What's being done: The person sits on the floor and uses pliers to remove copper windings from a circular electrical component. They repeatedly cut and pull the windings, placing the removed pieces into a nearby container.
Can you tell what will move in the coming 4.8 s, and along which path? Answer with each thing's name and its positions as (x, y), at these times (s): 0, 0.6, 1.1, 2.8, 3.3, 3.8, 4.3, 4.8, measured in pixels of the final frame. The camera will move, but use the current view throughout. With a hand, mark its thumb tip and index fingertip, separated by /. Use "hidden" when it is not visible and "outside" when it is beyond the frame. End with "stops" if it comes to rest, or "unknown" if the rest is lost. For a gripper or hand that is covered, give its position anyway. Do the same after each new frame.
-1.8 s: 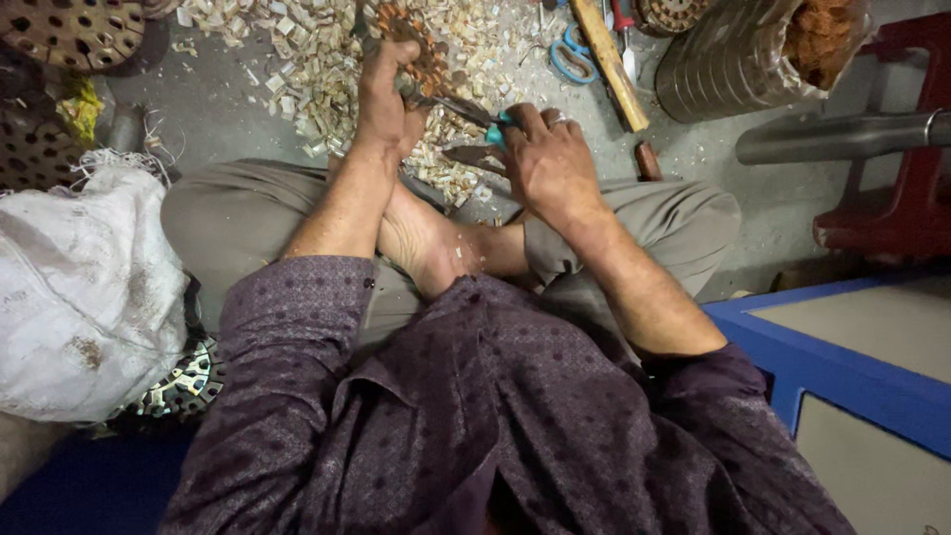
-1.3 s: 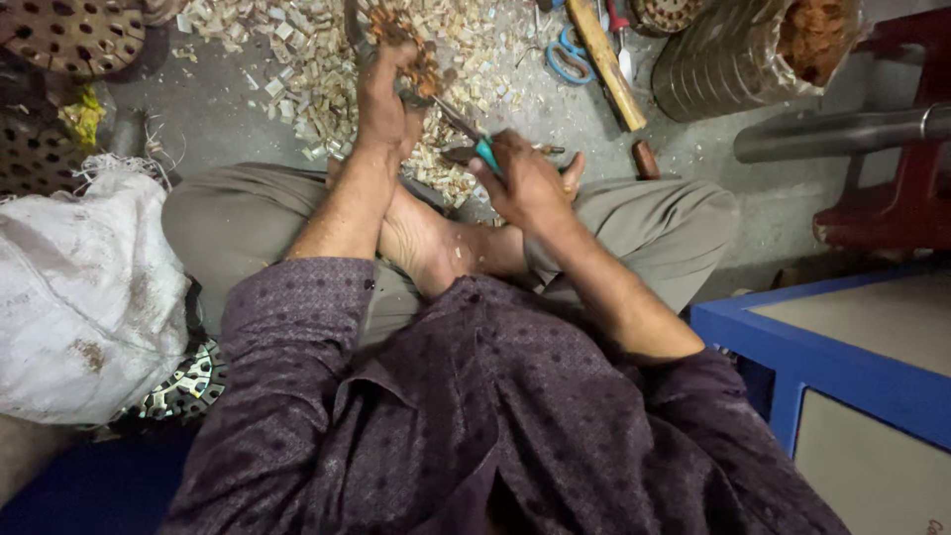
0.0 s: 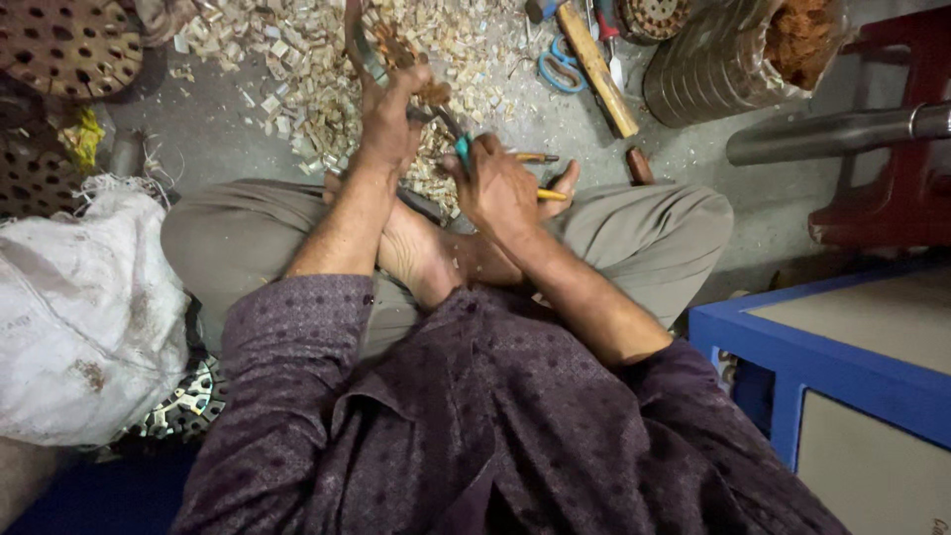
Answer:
round stator with copper windings: (398, 62) (437, 83) (428, 53) (403, 65) (397, 62) stops
teal-handled pliers: (459, 141) (516, 177) (858, 66) (588, 119) (481, 124) (477, 128) (458, 136) (462, 148)
left hand: (417, 72)/(412, 39) (420, 72)/(442, 60) (391, 24)/(420, 22) (384, 45)/(410, 31) (385, 44)/(403, 35) (382, 47)/(401, 35) (387, 52)/(392, 36) (391, 55)/(391, 29)
right hand: (445, 159)/(470, 158) (541, 163)/(526, 189) (848, 95)/(870, 74) (610, 134)/(609, 102) (507, 158)/(493, 124) (498, 158)/(489, 131) (452, 168)/(469, 151) (452, 170)/(466, 162)

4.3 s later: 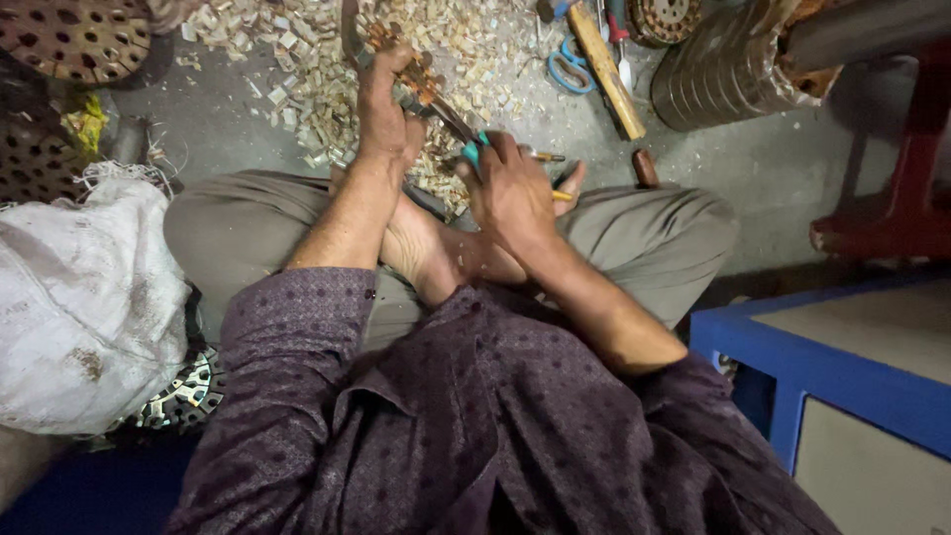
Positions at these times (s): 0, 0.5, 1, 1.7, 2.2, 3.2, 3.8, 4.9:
round stator with copper windings: (398, 62) (403, 67) (415, 66) (412, 74) (414, 66) (411, 71) (395, 58) (411, 45)
teal-handled pliers: (467, 140) (471, 152) (480, 152) (665, 150) (775, 169) (872, 119) (771, 123) (591, 135)
yellow-handled cutting pliers: (545, 172) (545, 172) (545, 172) (545, 172) (545, 172) (545, 172) (545, 172) (510, 133)
clump of copper wire: hidden hidden hidden (666, 84) (788, 103) hidden hidden hidden
left hand: (398, 55)/(403, 39) (403, 58)/(403, 33) (412, 67)/(432, 54) (382, 30)/(401, 35) (382, 23)/(400, 20) (374, 23)/(399, 27) (329, 34)/(390, 14) (424, 66)/(377, 34)
right hand: (460, 172)/(477, 155) (460, 174)/(474, 166) (477, 159)/(483, 181) (660, 151)/(639, 159) (768, 165)/(743, 175) (870, 143)/(890, 129) (755, 146)/(764, 135) (507, 159)/(509, 161)

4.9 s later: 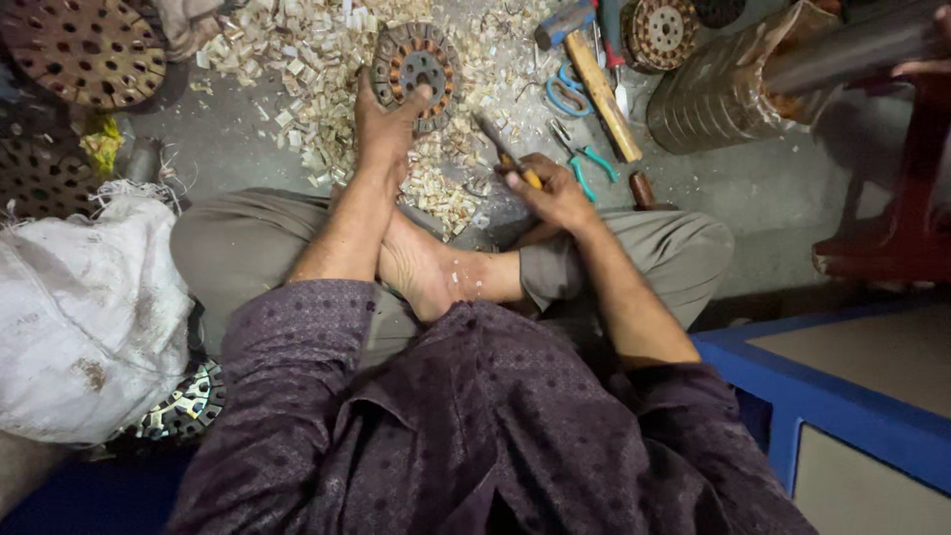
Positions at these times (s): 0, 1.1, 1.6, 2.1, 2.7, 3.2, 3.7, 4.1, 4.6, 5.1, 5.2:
round stator with copper windings: (415, 76) (444, 97) (444, 104) (444, 92) (442, 94) (432, 93) (420, 97) (422, 89) (433, 97) stops
yellow-handled cutting pliers: (508, 158) (494, 148) (481, 160) (484, 138) (469, 148) (474, 137) (467, 137) (478, 140) stops
left hand: (426, 95)/(382, 66) (447, 119)/(449, 84) (445, 126)/(451, 94) (451, 114)/(452, 73) (447, 112)/(449, 75) (439, 112)/(430, 74) (427, 113)/(414, 81) (424, 110)/(412, 73) (426, 120)/(427, 79) (430, 123)/(432, 83) (435, 121)/(432, 84)
right hand: (506, 182)/(508, 183) (503, 169)/(496, 160) (472, 181)/(477, 183) (476, 167)/(491, 163) (458, 169)/(478, 166) (458, 158)/(492, 156) (454, 152)/(486, 144) (476, 158)/(488, 156) (479, 172)/(474, 153) (486, 167)/(494, 163) (486, 167)/(493, 162)

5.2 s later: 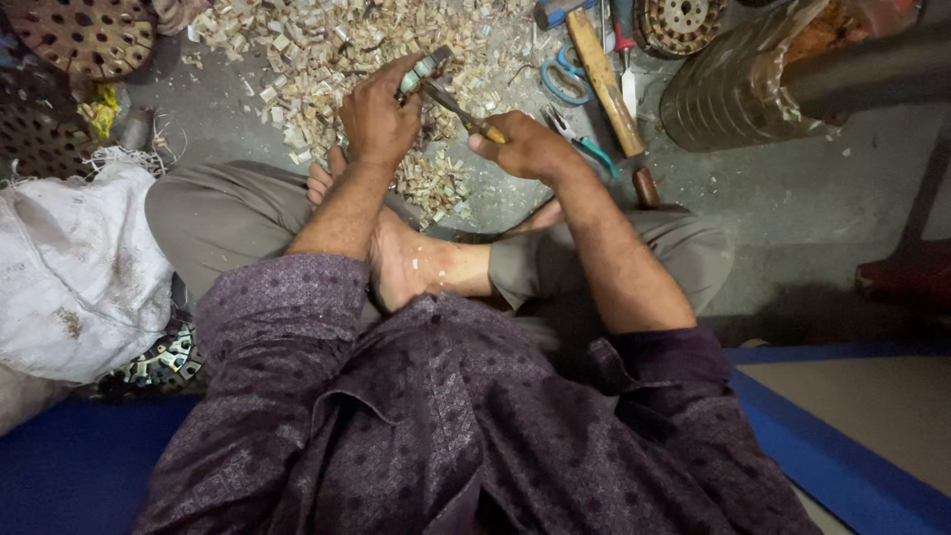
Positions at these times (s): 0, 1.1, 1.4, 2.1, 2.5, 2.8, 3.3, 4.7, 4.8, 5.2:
right hand: (469, 144)/(481, 140) (442, 161)/(473, 142) (449, 148)/(478, 139) (491, 162)/(493, 150) (495, 153)/(487, 149) (479, 161)/(469, 137) (476, 154)/(470, 139) (481, 154)/(510, 161) (481, 153)/(508, 163) (482, 155)/(495, 165)

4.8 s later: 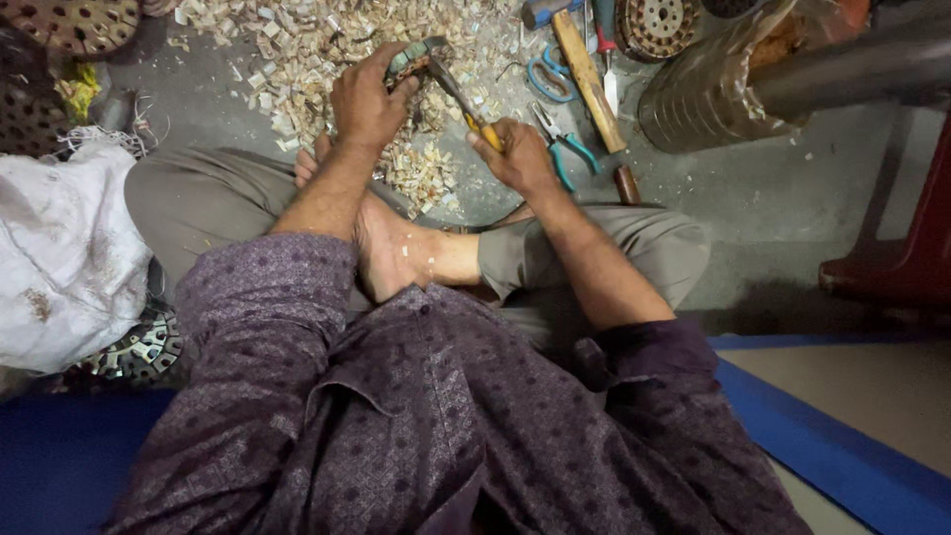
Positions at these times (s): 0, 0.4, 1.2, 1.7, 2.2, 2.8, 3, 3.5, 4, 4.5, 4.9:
right hand: (472, 141)/(497, 152) (472, 144)/(484, 154) (467, 143)/(469, 144) (464, 137)/(465, 129) (441, 139)/(464, 138) (452, 134)/(478, 134) (459, 138)/(483, 149) (480, 140)/(492, 132) (465, 140)/(477, 146) (452, 146)/(451, 128) (457, 147)/(458, 129)

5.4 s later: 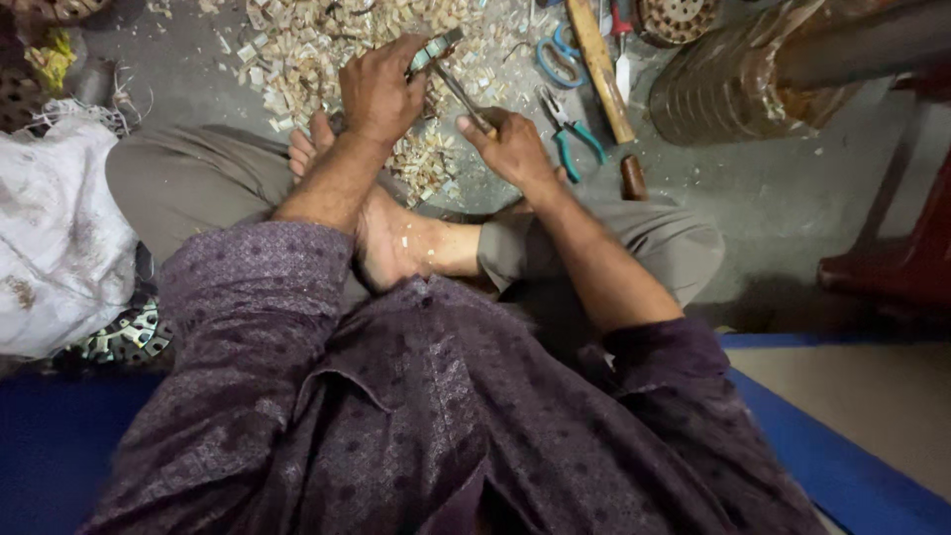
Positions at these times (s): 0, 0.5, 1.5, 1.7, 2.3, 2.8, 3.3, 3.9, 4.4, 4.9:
right hand: (460, 125)/(480, 119) (459, 127)/(486, 124) (466, 142)/(466, 120) (460, 133)/(473, 120) (452, 133)/(475, 135) (451, 132)/(477, 130) (458, 126)/(490, 131) (462, 148)/(460, 136) (461, 144)/(464, 132) (450, 142)/(472, 133)

